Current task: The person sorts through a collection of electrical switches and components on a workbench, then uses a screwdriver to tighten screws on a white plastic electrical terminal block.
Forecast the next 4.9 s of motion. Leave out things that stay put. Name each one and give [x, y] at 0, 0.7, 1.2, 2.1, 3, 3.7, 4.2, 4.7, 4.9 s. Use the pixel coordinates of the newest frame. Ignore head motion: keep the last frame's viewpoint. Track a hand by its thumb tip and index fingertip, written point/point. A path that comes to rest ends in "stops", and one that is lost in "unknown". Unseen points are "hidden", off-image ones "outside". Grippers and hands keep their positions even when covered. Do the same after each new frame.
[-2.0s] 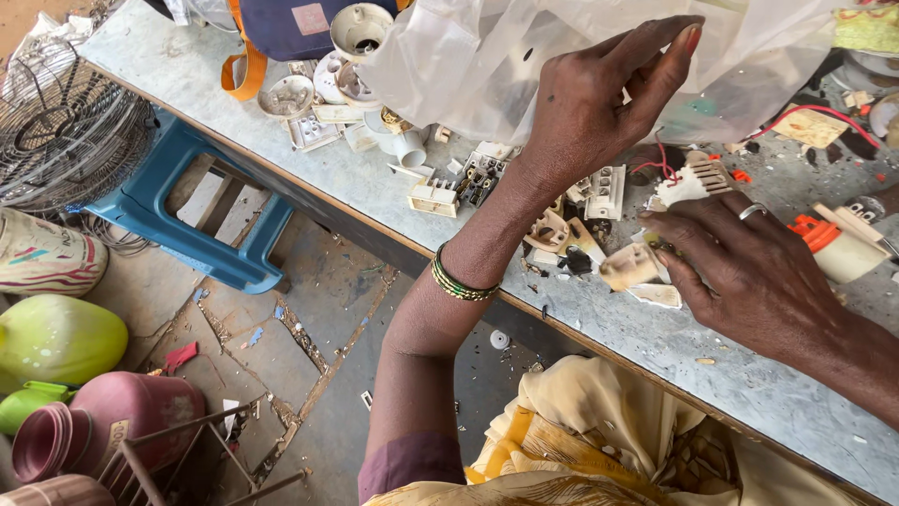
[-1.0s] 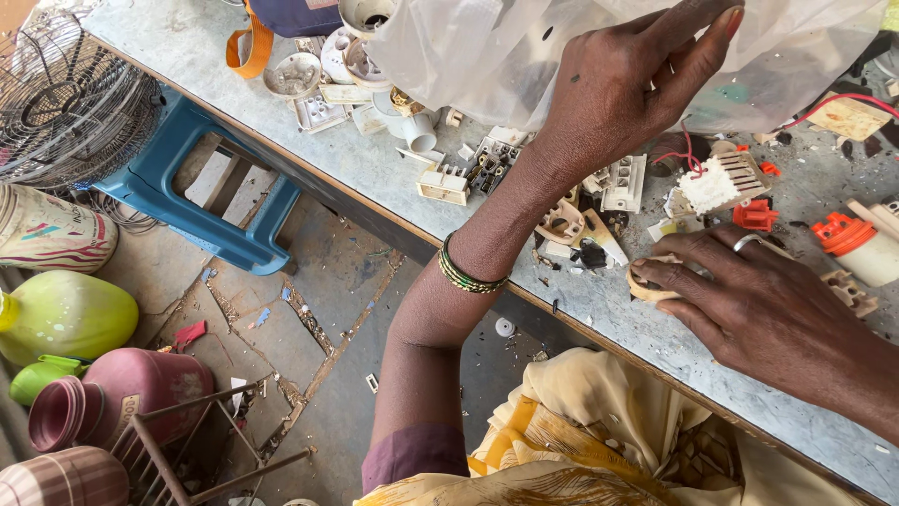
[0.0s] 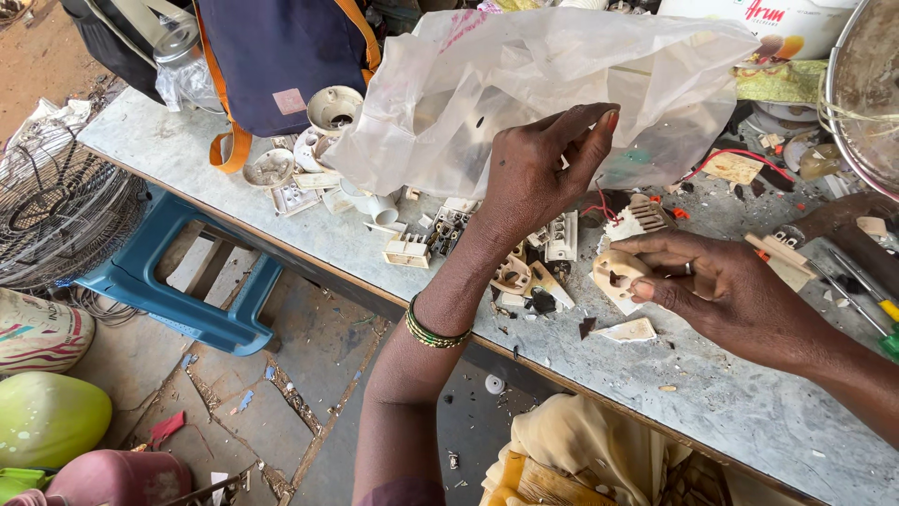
white plastic terminal block: [624, 225] [624, 225] [624, 225] hidden [615, 246] [694, 261] [756, 275] [771, 347] [781, 354]
beige oval socket piece: [620, 271] [628, 266] [646, 264] hidden hidden hidden hidden [571, 274] [571, 274]
left hand: [610, 126]/[612, 110] [611, 130]/[611, 115] [616, 137]/[618, 117] [592, 113]/[593, 91] [602, 121]/[608, 103] [714, 185]/[753, 213] [789, 220]/[796, 261] [792, 294]/[771, 371] [827, 298]/[797, 366]
right hand: [635, 289]/[618, 247] [646, 270]/[634, 241] [657, 270]/[648, 245] [579, 269]/[564, 218] [641, 287]/[636, 228] outside outside outside outside

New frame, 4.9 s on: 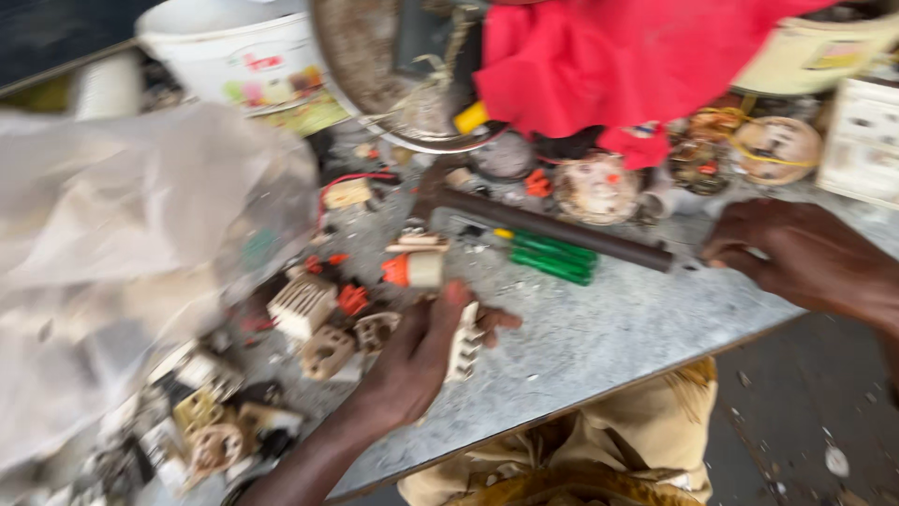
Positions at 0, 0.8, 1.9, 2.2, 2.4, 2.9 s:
white plastic terminal block: [465, 342] [395, 293] [340, 254] [341, 254] [346, 257] [426, 301]
left hand: [452, 286]/[494, 327] [393, 237]/[421, 285] [301, 196]/[375, 209] [304, 198]/[374, 208] [310, 203]/[380, 213] [408, 234]/[481, 273]
right hand: [718, 265]/[709, 255] [687, 296]/[682, 286] [664, 298]/[659, 285] [654, 294]/[648, 266] [531, 284]/[525, 255] [542, 292]/[542, 260]

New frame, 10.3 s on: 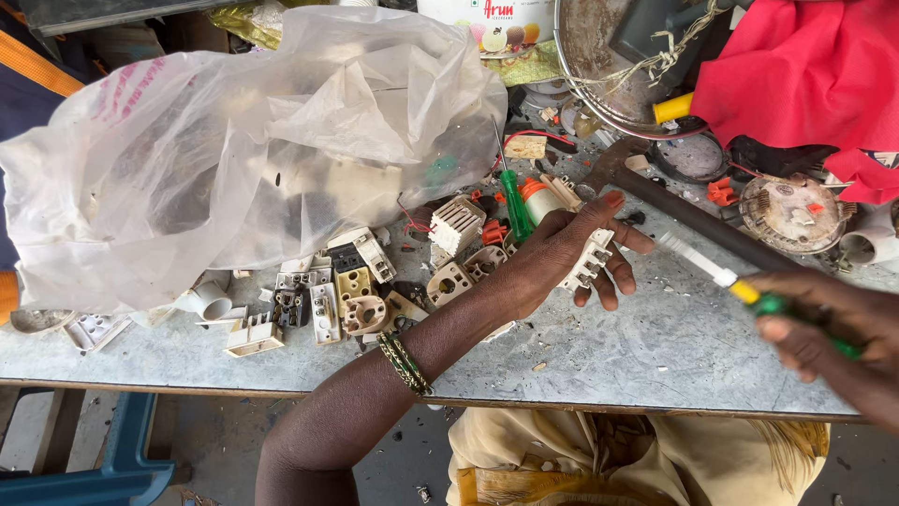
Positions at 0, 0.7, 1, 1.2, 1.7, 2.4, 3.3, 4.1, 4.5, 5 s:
white plastic terminal block: [589, 260] [589, 266] [587, 269] [585, 271] [591, 271] [590, 273] [592, 264] [607, 261] [602, 248] [608, 249]
green screwdriver with yellow collar: [766, 304] [705, 327] [705, 326] [698, 332] [687, 341] [680, 346] [668, 329] [672, 335] [664, 306] [680, 300]
left hand: [612, 193]/[646, 250] [616, 206]/[631, 268] [615, 204]/[633, 270] [614, 206]/[635, 268] [623, 209]/[648, 272] [620, 209]/[647, 273] [592, 210]/[605, 264] [607, 217]/[627, 251] [599, 195]/[618, 236] [611, 201]/[626, 234]
right hand: [777, 312]/[760, 267] [702, 349]/[683, 309] [699, 346]/[687, 312] [694, 350]/[678, 318] [694, 344]/[670, 324] [685, 358]/[668, 335] [665, 348]/[646, 305] [669, 330]/[658, 345] [680, 336]/[652, 290] [654, 319]/[661, 289]

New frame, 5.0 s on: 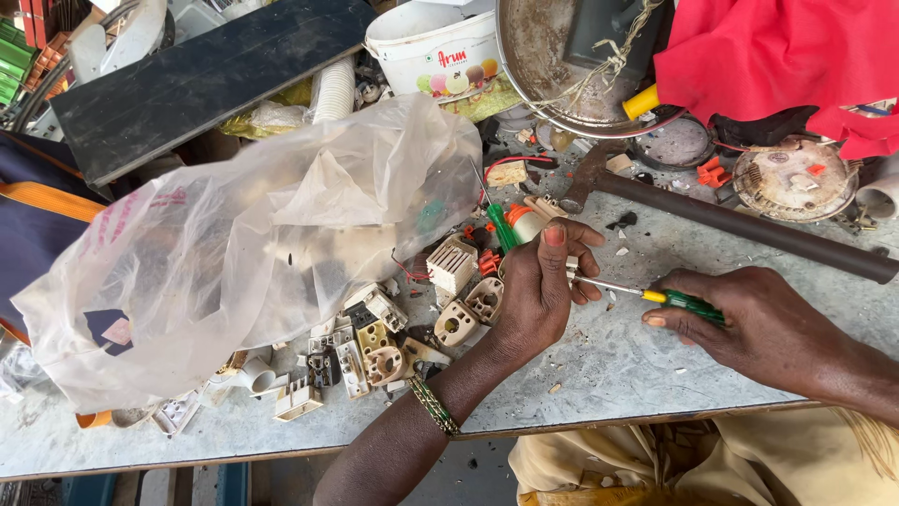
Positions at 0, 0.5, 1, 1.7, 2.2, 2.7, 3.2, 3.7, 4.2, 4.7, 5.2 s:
white plastic terminal block: [572, 270] [569, 265] [546, 264] [550, 264] [556, 273] [541, 267] [546, 264] stops
green screwdriver with yellow collar: [674, 299] [673, 302] [679, 342] [679, 341] [673, 334] [653, 312] [656, 306] [660, 299] [654, 311] [659, 302] [677, 293]
left hand: [553, 228]/[595, 247] [549, 223]/[595, 242] [505, 201]/[591, 233] [510, 211]/[594, 236] [526, 236]/[588, 239] [512, 226]/[572, 231] [520, 223]/[574, 232] [517, 221]/[572, 231] [512, 217]/[570, 231] [515, 219]/[569, 227] [509, 210]/[576, 231]
right hand: [649, 325]/[655, 290] [670, 323]/[647, 276] [679, 322]/[651, 321] [687, 313]/[654, 322] [684, 336]/[648, 324] [673, 335]/[623, 288] [660, 335]/[629, 283] [664, 320]/[642, 283] [655, 324]/[641, 305] [652, 326]/[636, 272] [678, 321]/[668, 286]

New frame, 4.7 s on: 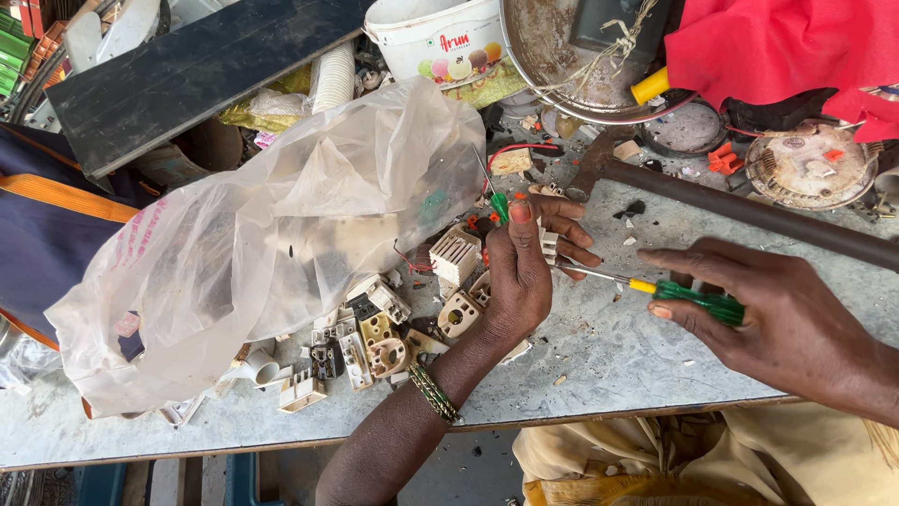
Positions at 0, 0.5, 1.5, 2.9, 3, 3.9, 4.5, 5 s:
white plastic terminal block: [548, 246] [549, 247] [555, 251] [567, 255] [568, 254] [561, 254] [542, 246] [545, 250]
green screwdriver with yellow collar: [667, 291] [685, 282] [681, 288] [689, 279] [688, 277] [677, 267] [661, 233] [666, 247]
left hand: [518, 206]/[575, 215] [513, 197]/[582, 219] [517, 200]/[590, 222] [555, 224]/[590, 210] [554, 221]/[590, 211] [545, 218]/[583, 214] [516, 199]/[569, 206] [511, 200]/[572, 216]
right hand: [660, 315]/[643, 260] [686, 310]/[677, 274] [684, 283]/[669, 281] [685, 296]/[684, 264] [689, 298]/[685, 269] [685, 275]/[686, 275] [662, 269]/[648, 241] [666, 273]/[667, 256]

